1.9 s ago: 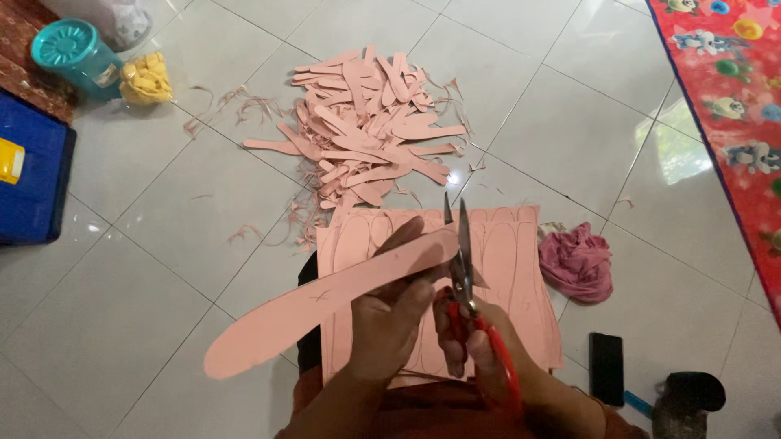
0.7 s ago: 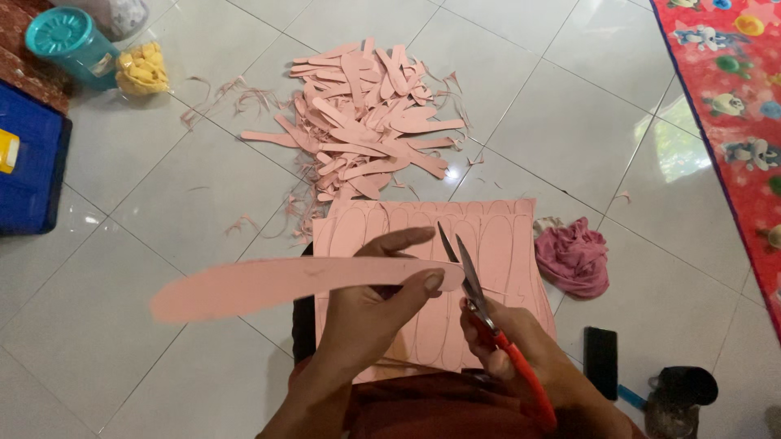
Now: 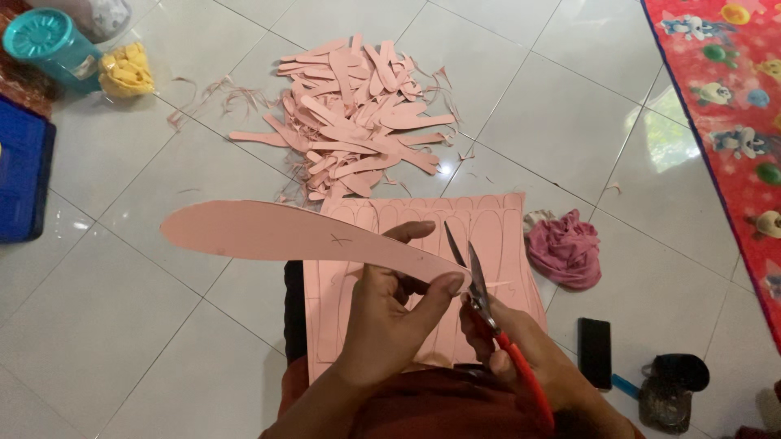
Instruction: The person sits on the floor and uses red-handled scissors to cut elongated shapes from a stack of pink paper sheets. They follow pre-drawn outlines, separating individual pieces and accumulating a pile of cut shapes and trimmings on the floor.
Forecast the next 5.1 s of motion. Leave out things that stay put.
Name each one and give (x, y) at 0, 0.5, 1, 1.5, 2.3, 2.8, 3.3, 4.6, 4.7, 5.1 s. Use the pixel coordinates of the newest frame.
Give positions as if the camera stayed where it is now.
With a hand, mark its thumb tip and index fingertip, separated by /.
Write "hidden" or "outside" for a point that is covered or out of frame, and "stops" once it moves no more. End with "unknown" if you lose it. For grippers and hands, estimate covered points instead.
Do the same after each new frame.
red-handled scissors: (488, 317) (484, 331) (473, 332) (468, 316) (450, 305) (451, 309) (456, 314) (467, 304) (469, 302) (472, 300)
trimmed pink paper shape: (320, 238) (346, 216) (367, 214) (308, 255) (323, 283) (323, 283) (320, 272) hidden hidden hidden
pink paper strip with drawn outline: hidden hidden hidden (376, 224) (376, 224) (376, 224) (376, 224) (393, 270) (392, 270) (380, 245)
left hand: (453, 281)/(430, 227) (447, 293)/(420, 219) (438, 290)/(414, 225) (396, 249)/(386, 227) (412, 263)/(402, 246) (413, 266)/(401, 249) (410, 267)/(397, 249) (399, 291)/(400, 261) (396, 288)/(397, 264) (384, 246)/(385, 238)
right hand: (492, 345)/(459, 320) (494, 358)/(493, 364) (473, 349)/(487, 365) (469, 329)/(453, 344) (442, 327)/(437, 327) (445, 324)/(448, 336) (450, 325)/(459, 339) (464, 318)/(461, 332) (465, 316)/(462, 328) (470, 313)/(461, 325)

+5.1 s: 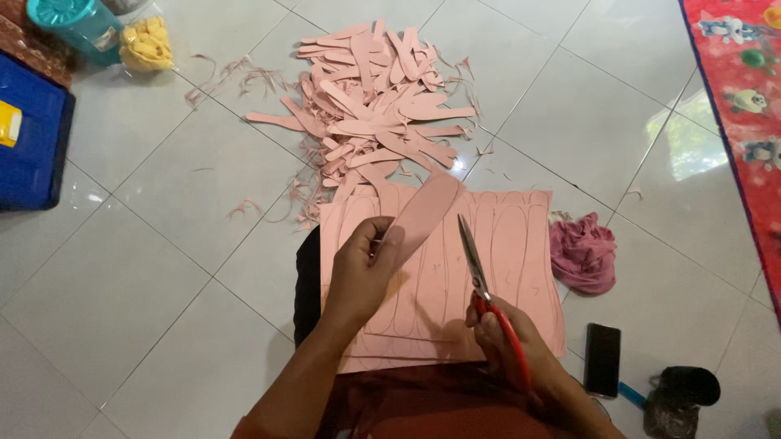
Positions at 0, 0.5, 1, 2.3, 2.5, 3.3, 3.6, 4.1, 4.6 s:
red-handled scissors: (484, 299) (475, 302) (478, 296) (474, 307) (473, 307) (480, 287) (484, 285) (485, 282) (491, 286)
pink paper strip with drawn outline: (404, 237) (432, 278) (448, 304) (442, 299) (435, 301) (450, 303) (446, 308) (433, 310) (432, 313)
left hand: (399, 238)/(400, 230) (429, 278)/(415, 240) (445, 307)/(430, 267) (440, 289)/(430, 261) (434, 258)/(429, 241) (448, 255)/(439, 231) (452, 260)/(449, 236) (450, 256)/(447, 231) (452, 263)/(455, 235)
right hand: (482, 312)/(471, 323) (466, 320)/(448, 303) (465, 307)/(448, 281) (463, 311)/(446, 309) (462, 314)/(447, 313) (478, 300)/(460, 306) (474, 295)/(455, 292) (489, 292)/(462, 299) (496, 301)/(457, 290)

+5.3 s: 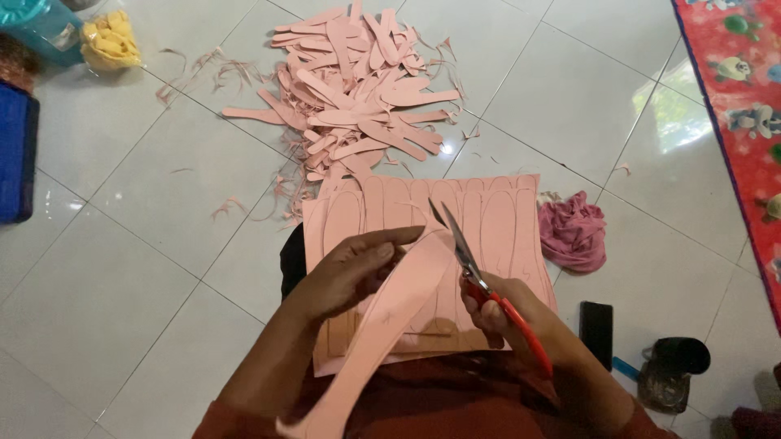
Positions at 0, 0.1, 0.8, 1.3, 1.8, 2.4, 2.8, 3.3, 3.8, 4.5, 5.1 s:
red-handled scissors: (482, 288) (482, 277) (471, 283) (472, 292) (471, 299) (468, 294) (470, 300) (471, 305) (469, 302) stops
pink paper strip with drawn outline: (382, 326) (373, 309) (357, 276) (344, 265) (324, 245) (328, 208) (336, 203) (341, 190) (355, 189) (373, 190) (368, 187)
left hand: (404, 260)/(422, 234) (410, 268)/(428, 231) (424, 249)/(443, 249) (409, 251)/(427, 235) (403, 246)/(412, 242) (433, 248)/(425, 240) (428, 249)/(422, 242) (421, 247)/(413, 239) (432, 259)/(425, 241) (427, 251)/(419, 234) (409, 241)/(400, 221)
right hand: (488, 295)/(471, 311) (490, 289)/(461, 304) (478, 298)/(436, 284) (481, 311)/(451, 307) (476, 314)/(475, 325) (459, 310)/(440, 295) (468, 313)/(452, 314) (464, 316)/(466, 323) (460, 313)/(460, 317) (459, 315)/(459, 318) (455, 310)/(463, 322)

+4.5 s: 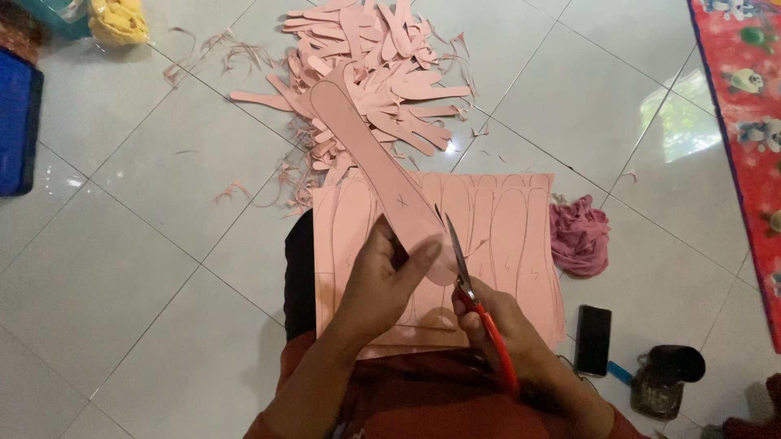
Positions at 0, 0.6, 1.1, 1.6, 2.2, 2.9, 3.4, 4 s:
pink paper strip with drawn outline: (383, 179) (378, 176) (403, 182) (406, 183) (420, 212) (417, 215) (437, 243) (437, 241)
left hand: (434, 244)/(426, 227) (417, 233)/(408, 212) (434, 246)/(429, 223) (432, 245)/(429, 226) (436, 249)/(429, 222) (431, 248)/(425, 221) (441, 259)/(430, 227) (436, 250)/(427, 219)
right hand: (464, 310)/(461, 313) (458, 305)/(465, 318) (465, 313)/(451, 296) (463, 302)/(465, 312) (467, 321)/(445, 276) (466, 313)/(463, 306) (456, 313)/(448, 277) (452, 306)/(445, 290)

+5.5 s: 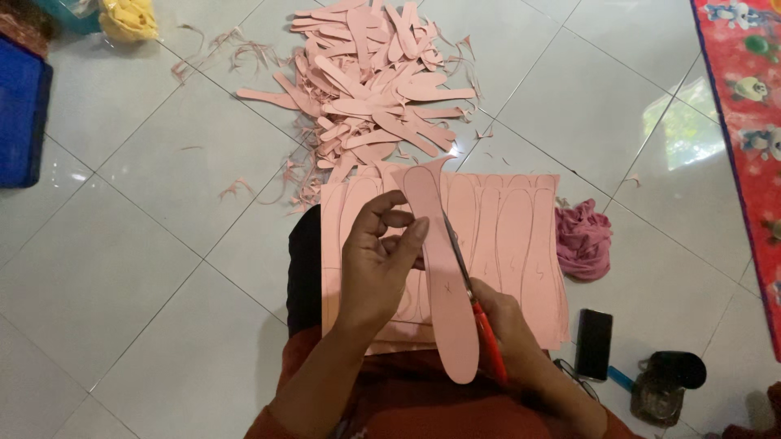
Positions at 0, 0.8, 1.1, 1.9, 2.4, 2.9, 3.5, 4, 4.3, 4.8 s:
red-handled scissors: (473, 299) (482, 294) (483, 296) (473, 278) (480, 270) (482, 267) (481, 268) (482, 273) (485, 275) (488, 299)
pink paper strip with drawn outline: (442, 271) (464, 302) (465, 299) (463, 316) (452, 317) (449, 314) (439, 320) (424, 326) (419, 329) (378, 327)
left hand: (424, 229)/(412, 198) (440, 250)/(428, 214) (438, 242)/(425, 214) (447, 239)/(436, 232) (458, 236)/(446, 229) (460, 234)/(455, 222) (459, 245)/(455, 236) (456, 250)/(452, 241) (458, 254)/(460, 243) (439, 271)/(443, 254)
right hand: (453, 306)/(445, 292) (446, 312)/(441, 266) (451, 304)/(443, 274) (444, 290)/(436, 253) (461, 281)/(449, 247) (463, 277)/(445, 244) (459, 282)/(447, 244) (466, 291)/(454, 253) (463, 293)/(452, 262) (475, 317)/(477, 309)

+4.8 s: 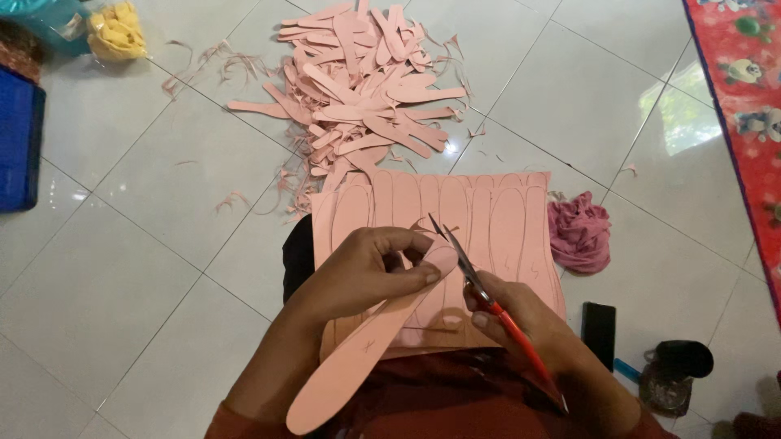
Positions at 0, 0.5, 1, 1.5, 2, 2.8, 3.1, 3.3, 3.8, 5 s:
red-handled scissors: (486, 300) (486, 269) (464, 259) (460, 261) (462, 274) (458, 271) (458, 271) (459, 275) (458, 277) (462, 284)
pink paper strip with drawn outline: (376, 334) (352, 254) (343, 245) (336, 240) (325, 222) (334, 177) (337, 178) (345, 166) (358, 151) (398, 160)
left hand: (434, 275)/(437, 257) (427, 238)/(437, 217) (437, 222)/(441, 215) (429, 226)/(435, 220) (421, 232)/(428, 229) (427, 228)/(421, 220) (430, 232)/(426, 221) (429, 233)/(419, 202) (425, 234)/(424, 222) (429, 235)/(415, 203)
right hand: (473, 318)/(476, 310) (474, 288)/(470, 300) (456, 272)/(434, 266) (467, 273)/(434, 274) (460, 284)/(444, 293) (452, 285)/(436, 286) (461, 287)/(434, 275) (458, 290)/(439, 285) (454, 292)/(450, 298) (448, 298)/(449, 287)

